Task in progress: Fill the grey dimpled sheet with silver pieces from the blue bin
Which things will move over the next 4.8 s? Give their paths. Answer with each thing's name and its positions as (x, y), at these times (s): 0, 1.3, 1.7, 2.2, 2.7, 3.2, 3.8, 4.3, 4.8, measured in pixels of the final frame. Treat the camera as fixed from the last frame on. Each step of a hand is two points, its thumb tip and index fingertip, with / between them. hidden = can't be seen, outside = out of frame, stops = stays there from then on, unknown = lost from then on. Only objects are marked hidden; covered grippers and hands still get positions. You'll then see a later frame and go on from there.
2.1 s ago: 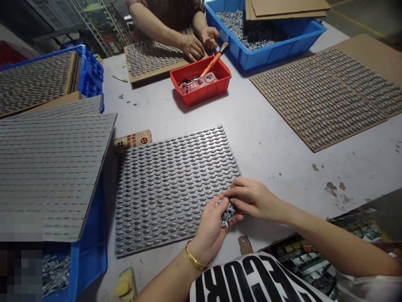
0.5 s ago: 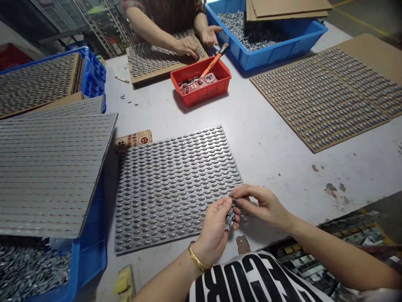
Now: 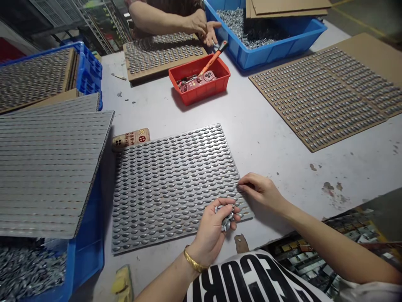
handful of silver pieces: (226, 219) (225, 216) (225, 219) (225, 220) (225, 219) (226, 218) (218, 223) (230, 226) (234, 229)
left hand: (233, 204)/(234, 202) (235, 203)/(231, 203) (226, 203)/(231, 203) (233, 205)/(233, 206) (234, 204)/(233, 204) (234, 205)/(232, 205) (218, 203)/(224, 208) (234, 211)/(239, 208) (237, 211)/(241, 209)
right hand: (242, 185)/(239, 186) (240, 207)/(235, 203) (252, 194)/(247, 189) (246, 190)/(239, 190) (244, 190)/(237, 189) (243, 211)/(236, 205) (248, 196)/(239, 194) (249, 196)/(239, 195) (248, 219)/(235, 213)

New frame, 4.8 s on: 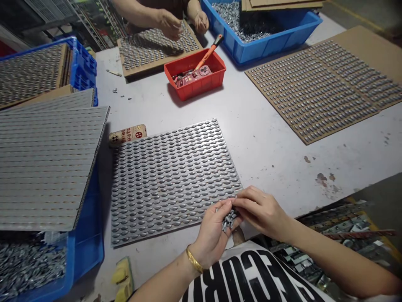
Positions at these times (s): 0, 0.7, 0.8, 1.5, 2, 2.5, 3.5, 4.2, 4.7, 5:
handful of silver pieces: (229, 219) (235, 225) (234, 225) (226, 225) (232, 228) (233, 230) (229, 226) (234, 231) stops
left hand: (231, 202)/(236, 200) (238, 211)/(241, 207) (240, 211)/(242, 206) (236, 213)/(233, 209) (241, 214)/(242, 211) (235, 215)/(236, 213) (241, 215)/(237, 216) (237, 217)/(242, 211) (236, 216)/(239, 216) (232, 217)/(239, 212)
right hand: (242, 209)/(230, 204) (247, 192)/(239, 194) (246, 193)/(240, 195) (249, 197)/(239, 195) (251, 218)/(240, 212) (250, 198)/(239, 198) (247, 217)/(241, 216) (255, 212)/(246, 209) (249, 202)/(241, 203) (250, 205)/(240, 203)

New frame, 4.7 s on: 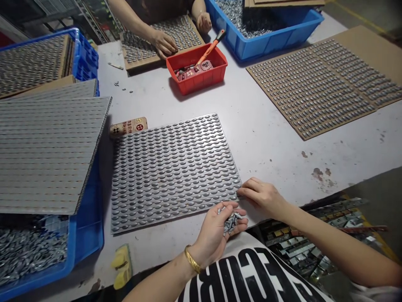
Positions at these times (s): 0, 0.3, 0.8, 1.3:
handful of silver pieces: (231, 222) (231, 220) (236, 226) (231, 232)
left hand: (233, 204)/(236, 205) (229, 206)/(236, 202) (238, 210)/(244, 203) (236, 212)/(240, 217)
right hand: (246, 193)/(238, 194) (247, 195)/(238, 194) (245, 209)/(239, 211) (250, 202)/(239, 200)

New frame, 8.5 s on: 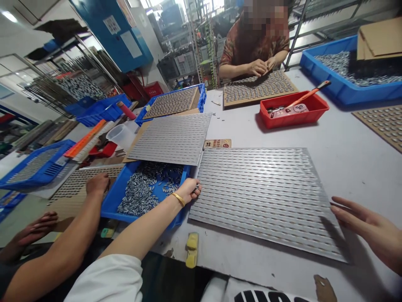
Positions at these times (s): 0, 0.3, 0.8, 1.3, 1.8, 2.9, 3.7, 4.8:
handful of silver pieces: hidden (198, 194) (208, 221) (207, 224) (229, 237) (207, 181) stops
grey dimpled sheet: (261, 195) (268, 198) (290, 217) (291, 215) stops
right hand: (332, 207)/(328, 199) (344, 207)/(337, 201) unknown

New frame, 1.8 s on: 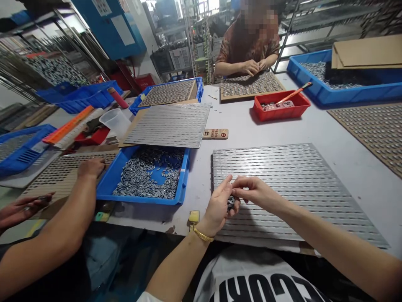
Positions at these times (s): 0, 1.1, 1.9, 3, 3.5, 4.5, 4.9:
handful of silver pieces: (231, 203) (206, 163) stops
left hand: (231, 182)/(232, 176) (206, 155)/(206, 156) stops
right hand: (232, 190)/(226, 192) (219, 150)/(216, 151) (214, 152)/(211, 151) (217, 153)/(215, 155) (213, 154)/(212, 154) (219, 158)/(215, 159) (218, 155)/(213, 155)

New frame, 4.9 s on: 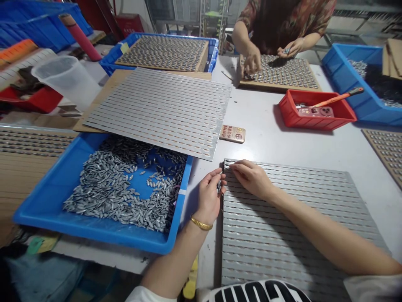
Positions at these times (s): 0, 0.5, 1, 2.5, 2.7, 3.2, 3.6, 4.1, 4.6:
handful of silver pieces: (219, 185) (219, 187) (217, 187) (210, 188) (209, 187) (213, 190) (212, 188) (214, 198) (212, 201)
left hand: (222, 174)/(221, 170) (228, 176)/(225, 178) (216, 177)/(215, 172) (211, 177)/(211, 173) (210, 176)/(210, 174) (217, 178)/(218, 175) (225, 183)/(223, 181) (217, 186)/(215, 184) (223, 191)/(220, 189)
right hand: (236, 172)/(228, 169) (233, 178)/(227, 178) (233, 175)/(228, 175) (235, 178)/(229, 177) (231, 178)/(227, 179) (232, 178)/(228, 178) (228, 183)/(225, 184) (233, 185)/(227, 185) (228, 191)/(223, 190)

